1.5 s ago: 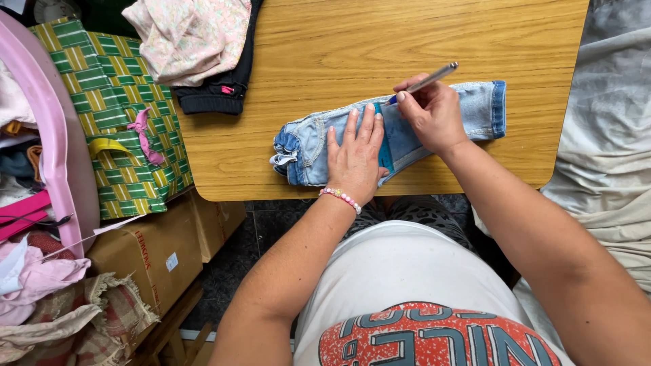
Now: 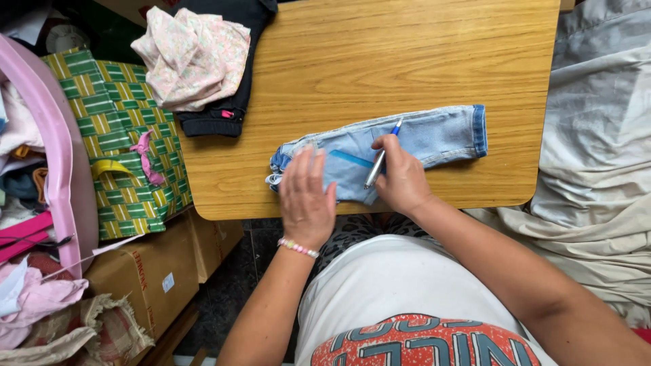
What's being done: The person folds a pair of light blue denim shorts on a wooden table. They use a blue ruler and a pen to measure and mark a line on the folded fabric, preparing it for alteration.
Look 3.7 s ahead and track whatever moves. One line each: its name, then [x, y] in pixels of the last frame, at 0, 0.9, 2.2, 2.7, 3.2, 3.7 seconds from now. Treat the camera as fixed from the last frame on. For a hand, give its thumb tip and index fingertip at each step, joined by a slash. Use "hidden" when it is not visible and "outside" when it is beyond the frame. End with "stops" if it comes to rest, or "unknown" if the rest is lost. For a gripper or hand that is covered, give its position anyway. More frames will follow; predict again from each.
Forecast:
light blue denim jeans: [374, 147] [368, 150] [342, 198] [323, 137] [372, 136] [372, 136]
blue ruler: [354, 160] [461, 98] [472, 129] [413, 130] [429, 155] [444, 157]
blue and silver pen: [382, 155] [482, 90] [498, 138] [430, 127] [447, 147] [460, 154]
left hand: [330, 185]/[322, 150] [295, 189]/[298, 173] [237, 188]/[229, 153] [380, 146]/[391, 119] [379, 171]/[376, 105] [404, 169]/[402, 115]
right hand: [376, 171]/[377, 147] [460, 115]/[472, 84] [469, 164]/[472, 141] [426, 122]/[422, 120] [438, 146]/[431, 141] [447, 149]/[441, 143]

